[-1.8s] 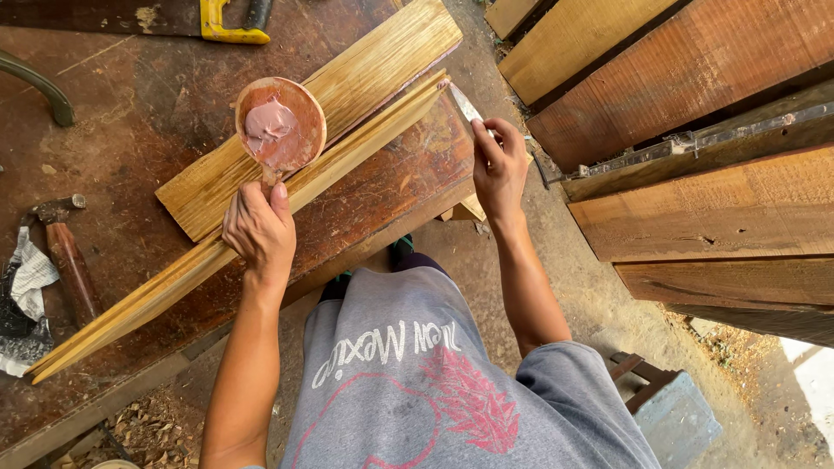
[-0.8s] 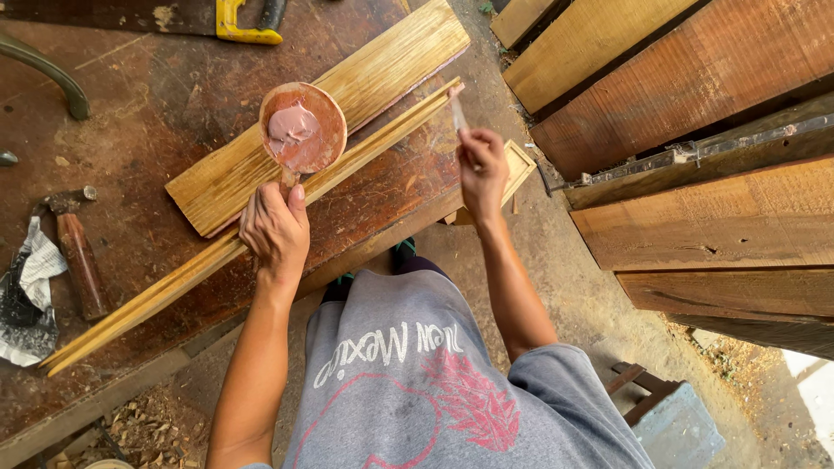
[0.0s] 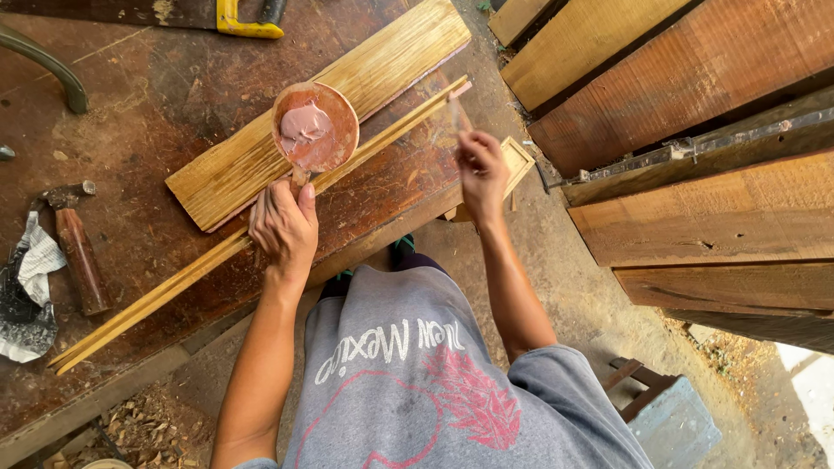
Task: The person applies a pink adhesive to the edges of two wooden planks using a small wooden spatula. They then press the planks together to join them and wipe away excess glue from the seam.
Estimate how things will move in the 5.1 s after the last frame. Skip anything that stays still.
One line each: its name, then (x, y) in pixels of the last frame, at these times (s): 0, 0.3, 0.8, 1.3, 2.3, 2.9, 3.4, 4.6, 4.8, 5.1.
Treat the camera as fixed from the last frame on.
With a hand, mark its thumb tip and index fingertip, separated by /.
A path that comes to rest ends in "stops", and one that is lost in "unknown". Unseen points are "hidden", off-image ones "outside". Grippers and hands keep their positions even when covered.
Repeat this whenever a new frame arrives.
round wooden paddle with pink adhesive: (315, 129) (316, 129) (311, 128) (317, 125) (340, 134) (341, 134) (329, 125) stops
small knife-like spatula: (459, 115) (471, 114) (440, 143) (436, 135) (336, 155) (332, 168) (409, 149) (420, 148) (439, 124) (409, 144)
left hand: (310, 182)/(290, 192) (312, 183)/(291, 189) (309, 180)/(289, 188) (314, 178)/(289, 191) (329, 184)/(307, 189) (329, 184)/(306, 183) (321, 176)/(299, 183) stops
right hand: (459, 155)/(457, 141) (482, 149)/(479, 132) (448, 167)/(442, 155) (445, 171)/(439, 153) (381, 177)/(359, 161) (370, 181)/(346, 166) (424, 171)/(418, 154) (435, 173)/(428, 159) (457, 155)/(449, 140) (425, 176)/(418, 162)

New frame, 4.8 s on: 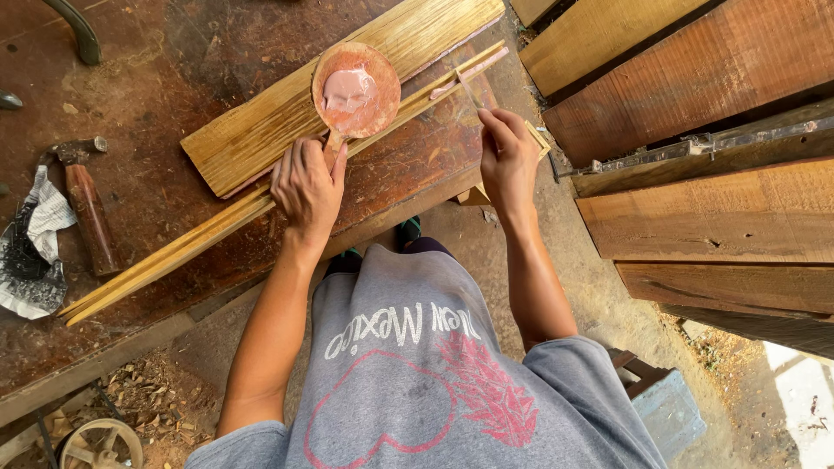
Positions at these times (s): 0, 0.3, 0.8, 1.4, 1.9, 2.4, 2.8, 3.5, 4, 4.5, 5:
round wooden paddle with pink adhesive: (356, 91) (355, 91) (356, 89) (353, 90) (348, 91) (250, 105) (257, 114) (265, 123) (271, 129) stops
small knife-like spatula: (472, 99) (439, 118) (455, 116) (448, 117) (411, 134) (434, 127) (413, 126) (411, 139) (410, 117) (373, 149) (368, 136)
long grooved wooden plank: (287, 190) (281, 191) (283, 191) (283, 192) (279, 193) (285, 172) (295, 172) (300, 168) (290, 167) (283, 171) (283, 168)
left hand: (343, 142)/(320, 151) (341, 144)/(317, 152) (342, 142)/(317, 149) (337, 146)/(315, 152) (333, 149)/(311, 153) (249, 168)/(230, 177) (261, 172)/(236, 181) (264, 180)/(240, 187) stops
right hand: (487, 133)/(482, 116) (452, 154)/(446, 138) (471, 141)/(463, 125) (463, 154)/(458, 136) (418, 166)/(411, 149) (449, 152)/(451, 134) (427, 153)/(424, 136) (425, 164)/(420, 149) (420, 147)/(421, 127) (378, 175)/(374, 158) (377, 176)/(371, 160)

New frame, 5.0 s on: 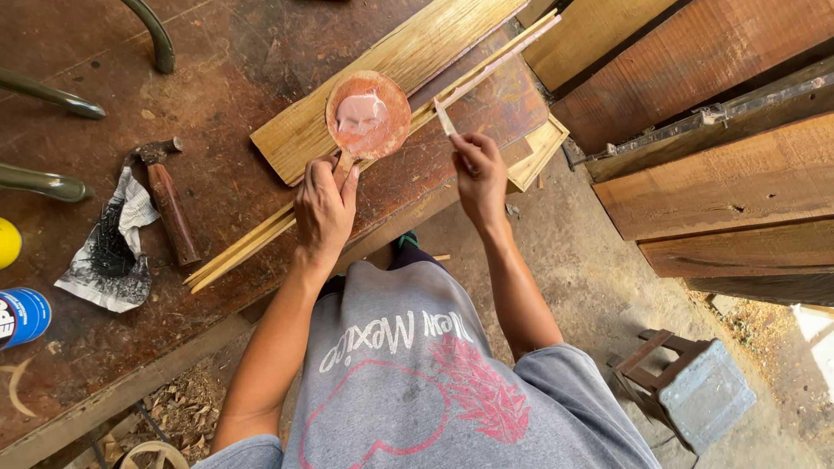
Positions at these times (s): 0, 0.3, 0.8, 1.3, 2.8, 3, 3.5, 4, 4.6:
round wooden paddle with pink adhesive: (367, 116) (373, 124) (372, 127) (371, 121) (352, 114) (353, 114) (352, 111) (350, 111) (344, 111)
small knife-like spatula: (447, 122) (462, 140) (374, 142) (363, 159) (443, 123) (430, 147) (435, 124) (417, 159) (397, 182)
long grooved wooden plank: (374, 156) (387, 148) (388, 146) (389, 144) (376, 158) (380, 157) (378, 151) stops
left hand: (357, 170)/(337, 172) (352, 176)/(331, 178) (353, 177)/(333, 178) (348, 174)/(331, 174) (343, 166)/(324, 174) (342, 167)/(324, 175) (342, 164)/(322, 173) (340, 164)/(320, 173) (335, 164)/(317, 173)
right hand: (455, 158)/(450, 144) (477, 166)/(473, 148) (409, 166)/(393, 150) (402, 179)/(387, 164) (466, 154)/(459, 140) (447, 168)/(436, 154) (456, 156)/(450, 141) (431, 185)/(423, 173) (410, 202)/(400, 188)

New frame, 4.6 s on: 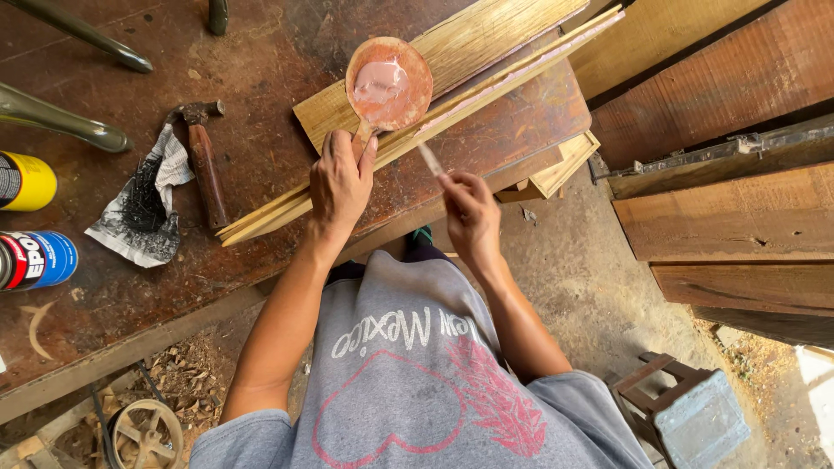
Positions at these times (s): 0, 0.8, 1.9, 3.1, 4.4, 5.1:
round wooden paddle with pink adhesive: (388, 85) (355, 112) (365, 113) (329, 90) (253, 161) (260, 175)
small knife-like spatula: (433, 163) (398, 139) (369, 136) (390, 152) (386, 163) (356, 170)
long grooved wooden plank: (422, 129) (408, 122) (411, 114) (393, 125) (367, 147) (344, 146)
left hand: (372, 137)/(352, 145) (338, 162)/(316, 160) (342, 165)/(322, 155) (320, 150)/(301, 155) (246, 212)/(231, 211) (248, 224)/(224, 220)
right hand: (443, 185)/(436, 169) (433, 169)/(417, 149) (405, 160)/(385, 141) (400, 186)/(392, 166) (402, 186)/(393, 169) (384, 196)/(374, 180)

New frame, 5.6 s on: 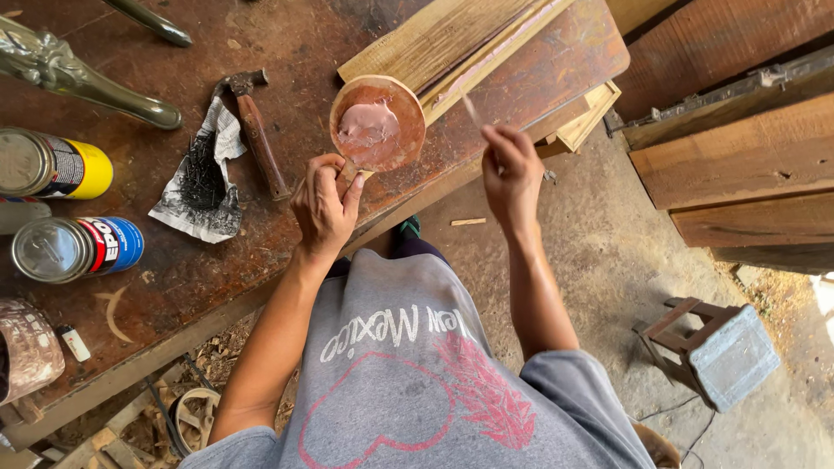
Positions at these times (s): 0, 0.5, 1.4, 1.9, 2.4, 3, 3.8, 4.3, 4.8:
round wooden paddle with pink adhesive: (377, 125) (325, 111) (356, 103) (364, 109) (366, 102) (380, 103) (397, 111) (376, 101) (322, 91)
small knife-like spatula: (476, 117) (451, 135) (445, 134) (436, 155) (440, 133) (437, 143) (395, 130) (435, 145) (427, 160)
long grooved wooden plank: (463, 83) (454, 100) (456, 97) (457, 97) (454, 93) (459, 81) (473, 70) (473, 76) (449, 88)
left hand: (363, 175)/(339, 174) (333, 166)/(323, 159) (353, 163)/(335, 158) (356, 164)/(339, 161) (359, 159)/(340, 158) (362, 161)/(341, 163) (370, 164)/(349, 166) (359, 157)/(347, 161) (330, 151)/(334, 153)
right hand: (487, 149)/(481, 132) (464, 162)/(461, 144) (460, 174)/(454, 156) (460, 178)/(450, 159) (462, 176)/(454, 156) (470, 177)/(458, 162) (438, 157)/(416, 140) (461, 164)/(446, 151) (446, 186)/(437, 170)

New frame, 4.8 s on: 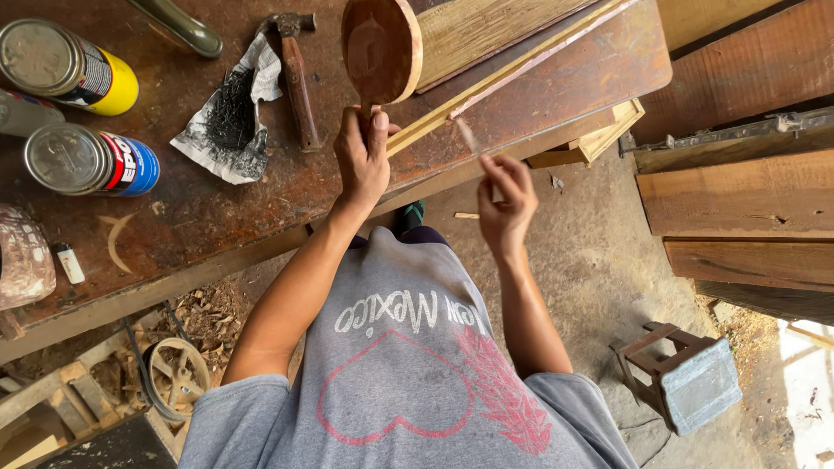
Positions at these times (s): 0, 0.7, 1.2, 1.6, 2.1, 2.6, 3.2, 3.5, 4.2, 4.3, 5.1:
round wooden paddle with pink adhesive: (382, 51) (363, 58) (325, 61) (302, 62) (310, 38) (318, 37) (320, 36) (312, 40) (317, 46) stops
small knife-like spatula: (470, 141) (449, 155) (445, 139) (467, 125) (492, 139) (487, 150) (447, 148) (437, 167) (427, 170) (448, 146) (413, 163)
long grooved wooden plank: (511, 69) (499, 82) (489, 74) (483, 73) (574, 39) (576, 38) (546, 67) (525, 77) (518, 84) stops
left hand: (380, 114)/(380, 118) (367, 112)/(376, 119) (349, 118)/(362, 121) (340, 121)/(358, 125) (349, 103)/(366, 108) (351, 95)/(367, 105) (354, 102)/(369, 109) (348, 103)/(366, 110) (347, 96)/(364, 103) stops
right hand: (484, 170)/(480, 152) (466, 178)/(459, 161) (458, 171)/(452, 151) (486, 170)/(483, 151) (502, 180)/(502, 159) (497, 189)/(497, 167) (469, 186)/(465, 164) (456, 196)/(451, 177) (442, 192)/(433, 176) (459, 188)/(452, 169) (433, 198)/(422, 177)

